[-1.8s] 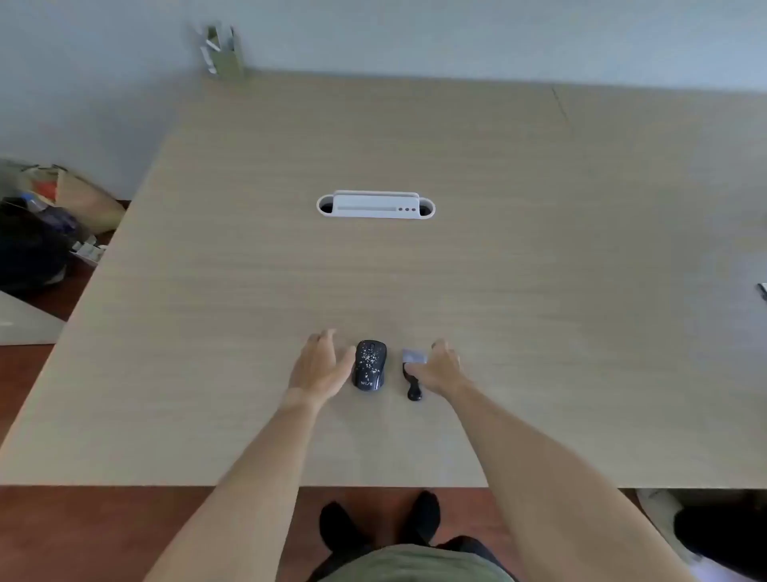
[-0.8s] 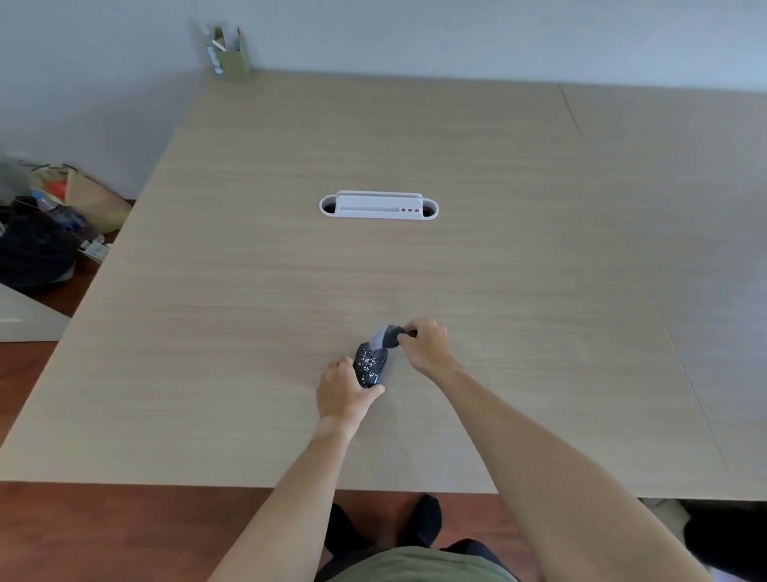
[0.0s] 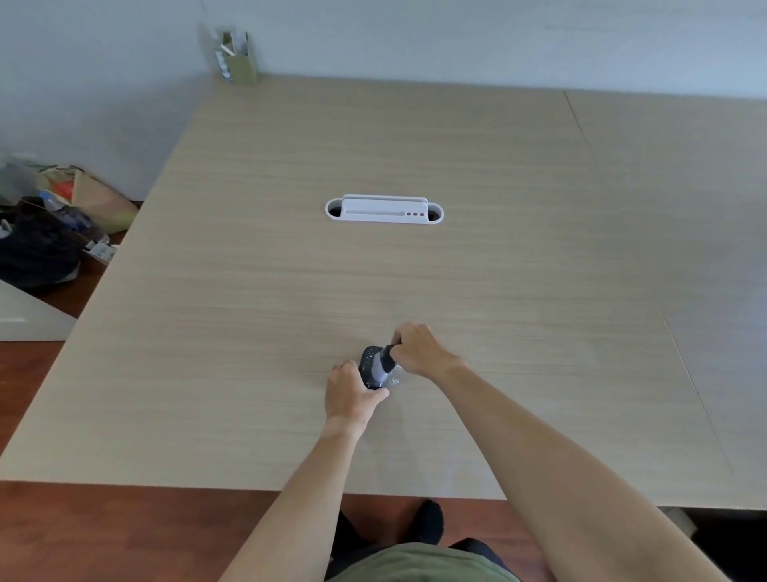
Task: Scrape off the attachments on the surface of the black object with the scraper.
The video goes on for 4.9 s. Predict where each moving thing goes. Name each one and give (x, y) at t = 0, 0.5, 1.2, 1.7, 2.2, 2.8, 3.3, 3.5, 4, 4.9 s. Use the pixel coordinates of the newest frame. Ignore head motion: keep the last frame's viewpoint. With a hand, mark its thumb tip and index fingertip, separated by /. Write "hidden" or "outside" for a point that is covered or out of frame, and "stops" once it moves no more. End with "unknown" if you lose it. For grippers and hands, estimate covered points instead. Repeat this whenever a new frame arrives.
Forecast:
black-handled brush-like scraper with pale tip: (388, 356) (389, 358) (401, 340) (387, 347) (386, 368) (395, 365) (391, 375) (405, 354) (390, 343) (392, 336)
left hand: (387, 394)/(363, 384) (387, 393)/(363, 386) (390, 396)/(363, 387) (392, 395)/(366, 387) (390, 396)/(359, 373) (387, 397)/(356, 363) (383, 385)/(359, 368) (389, 397)/(360, 365) (390, 400)/(363, 367) (390, 399)/(355, 353)
right hand: (408, 354)/(402, 357) (409, 354)/(398, 357) (417, 336)/(413, 342) (403, 347)/(398, 351) (399, 366)/(391, 368) (412, 364)/(401, 364) (406, 376)/(396, 379) (419, 357)/(413, 361) (407, 345)/(403, 350) (405, 338)/(406, 346)

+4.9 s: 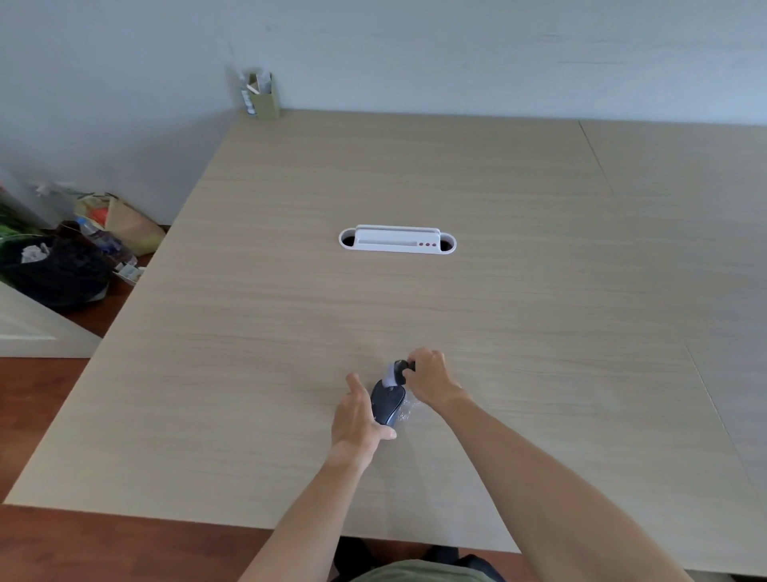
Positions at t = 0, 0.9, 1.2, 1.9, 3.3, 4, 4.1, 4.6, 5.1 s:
black-handled brush-like scraper with pale tip: (400, 371) (390, 398) (391, 380) (403, 395) (394, 389) (399, 367) (386, 380) (409, 382) (398, 399)
left hand: (397, 436)/(362, 387) (394, 429)/(352, 380) (392, 430)/(352, 379) (392, 430)/(357, 379) (392, 437)/(363, 392) (391, 439)/(363, 394) (392, 437)/(364, 392) (387, 435)/(364, 401) (385, 438)/(363, 407)
right hand: (413, 372)/(414, 382) (396, 403)/(401, 412) (399, 383)/(404, 397) (411, 398)/(411, 406) (406, 385)/(401, 388) (412, 371)/(408, 378) (401, 379)/(397, 385) (424, 382)/(424, 390) (418, 396)/(410, 403)

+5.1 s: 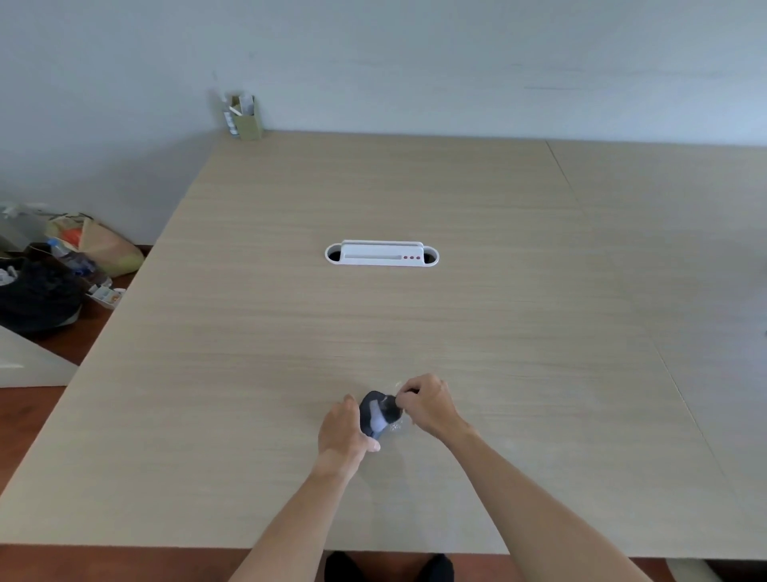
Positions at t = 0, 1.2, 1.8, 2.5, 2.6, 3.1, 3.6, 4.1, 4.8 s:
black-handled brush-like scraper with pale tip: (391, 408) (395, 399) (407, 408) (401, 410) (393, 410) (391, 414) (397, 405) (388, 395) (398, 404)
left hand: (379, 448)/(355, 418) (361, 435)/(362, 403) (350, 430)/(369, 406) (375, 453)/(366, 403) (380, 449)/(363, 401) (381, 448)/(356, 381) (370, 454)/(357, 376) (383, 453)/(370, 387) (386, 438)/(360, 408)
right hand: (410, 404)/(402, 411) (411, 396)/(402, 403) (419, 406)/(418, 415) (414, 404)/(411, 414) (409, 403)/(406, 411) (405, 404)/(404, 414) (408, 400)/(406, 408) (402, 392)/(398, 396) (415, 397)/(410, 406)

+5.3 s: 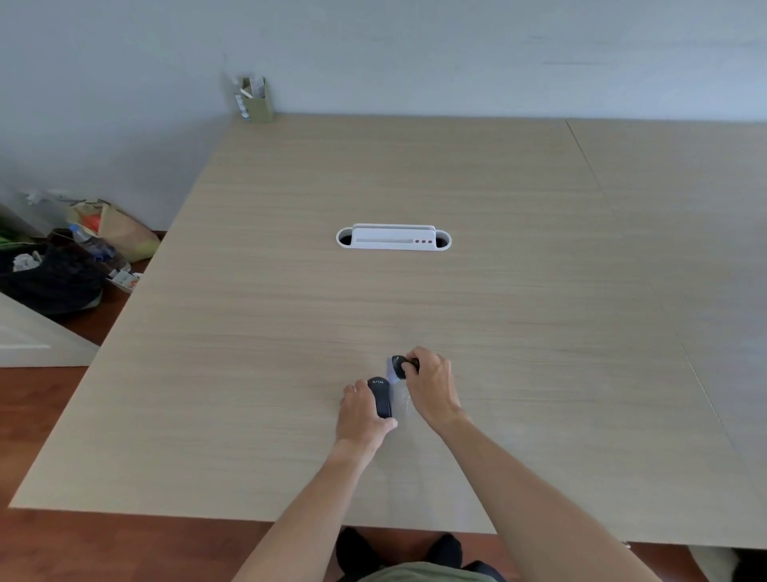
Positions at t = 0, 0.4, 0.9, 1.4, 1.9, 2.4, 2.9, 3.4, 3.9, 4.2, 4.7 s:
black-handled brush-like scraper with pale tip: (400, 366) (402, 371) (398, 377) (400, 363) (403, 383) (406, 372) (392, 389) (409, 377) (402, 386) (399, 383) (412, 387)
left hand: (396, 421)/(370, 393) (394, 423)/(370, 397) (393, 431)/(368, 389) (390, 432)/(364, 380) (389, 432)/(365, 385) (384, 431)/(368, 386) (381, 430)/(368, 380) (374, 431)/(365, 374) (369, 429)/(365, 375) (358, 422)/(365, 371) (393, 431)/(365, 389)
right hand: (414, 368)/(412, 377) (414, 375)/(410, 383) (410, 377)/(409, 387) (413, 369)/(414, 381) (417, 381)/(412, 389) (420, 370)/(416, 380) (406, 383)/(402, 390) (421, 374)/(421, 378) (417, 382)/(415, 387) (414, 381)/(412, 384) (422, 385)/(423, 390)

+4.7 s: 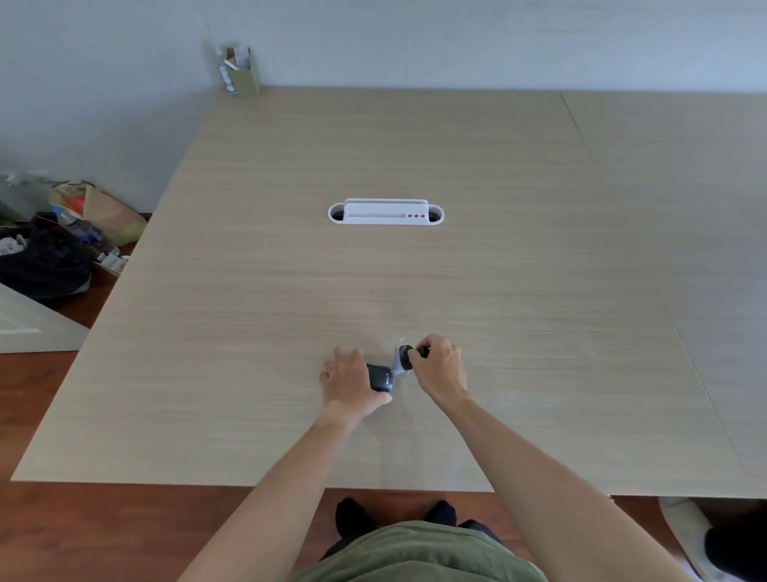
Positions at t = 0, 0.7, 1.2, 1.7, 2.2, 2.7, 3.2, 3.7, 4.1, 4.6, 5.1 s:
black-handled brush-like scraper with pale tip: (406, 356) (398, 356) (387, 362) (396, 352) (382, 361) (387, 345) (372, 355) (394, 347) (395, 342) (393, 364) (395, 383)
left hand: (388, 399)/(360, 360) (377, 403)/(369, 357) (388, 407)/(361, 355) (382, 412)/(365, 351) (376, 419)/(359, 347) (376, 419)/(356, 339) (376, 420)/(356, 338) (375, 419)/(356, 340) (376, 417)/(356, 341) (384, 412)/(358, 340) (386, 410)/(364, 354)
right hand: (416, 354)/(416, 359) (409, 353)/(408, 358) (401, 359)/(402, 367) (406, 347)/(406, 354) (394, 357)/(395, 360) (395, 345)/(397, 350) (391, 361)/(387, 365) (404, 348)/(401, 353) (410, 350)/(402, 354) (409, 370)/(414, 381) (412, 388)/(414, 395)

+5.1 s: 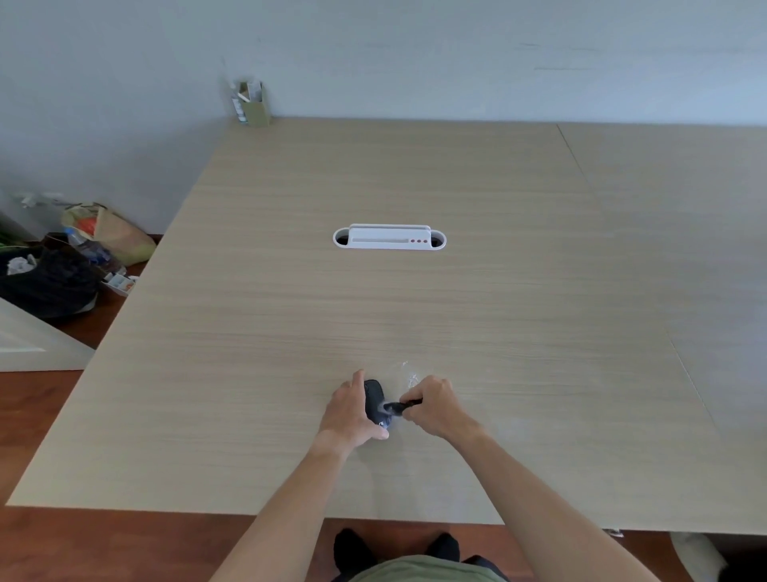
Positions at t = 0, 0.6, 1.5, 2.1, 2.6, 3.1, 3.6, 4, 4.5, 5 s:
black-handled brush-like scraper with pale tip: (398, 408) (405, 405) (400, 402) (408, 391) (385, 405) (393, 406) (397, 383) (394, 383) (385, 389) (383, 386)
left hand: (389, 436)/(366, 378) (381, 440)/(378, 385) (375, 416)/(357, 392) (377, 422)/(354, 395) (366, 429)/(355, 397) (392, 424)/(371, 378) (380, 439)/(363, 365) (389, 435)/(364, 395) (382, 432)/(365, 406) (382, 435)/(368, 410)
right hand: (415, 413)/(417, 421) (426, 412)/(413, 409) (422, 413)/(407, 401) (426, 404)/(413, 393) (408, 408)/(393, 404) (413, 413)/(401, 411) (419, 394)/(410, 398) (409, 382)/(399, 390) (406, 383)/(390, 383) (404, 380)/(403, 389)

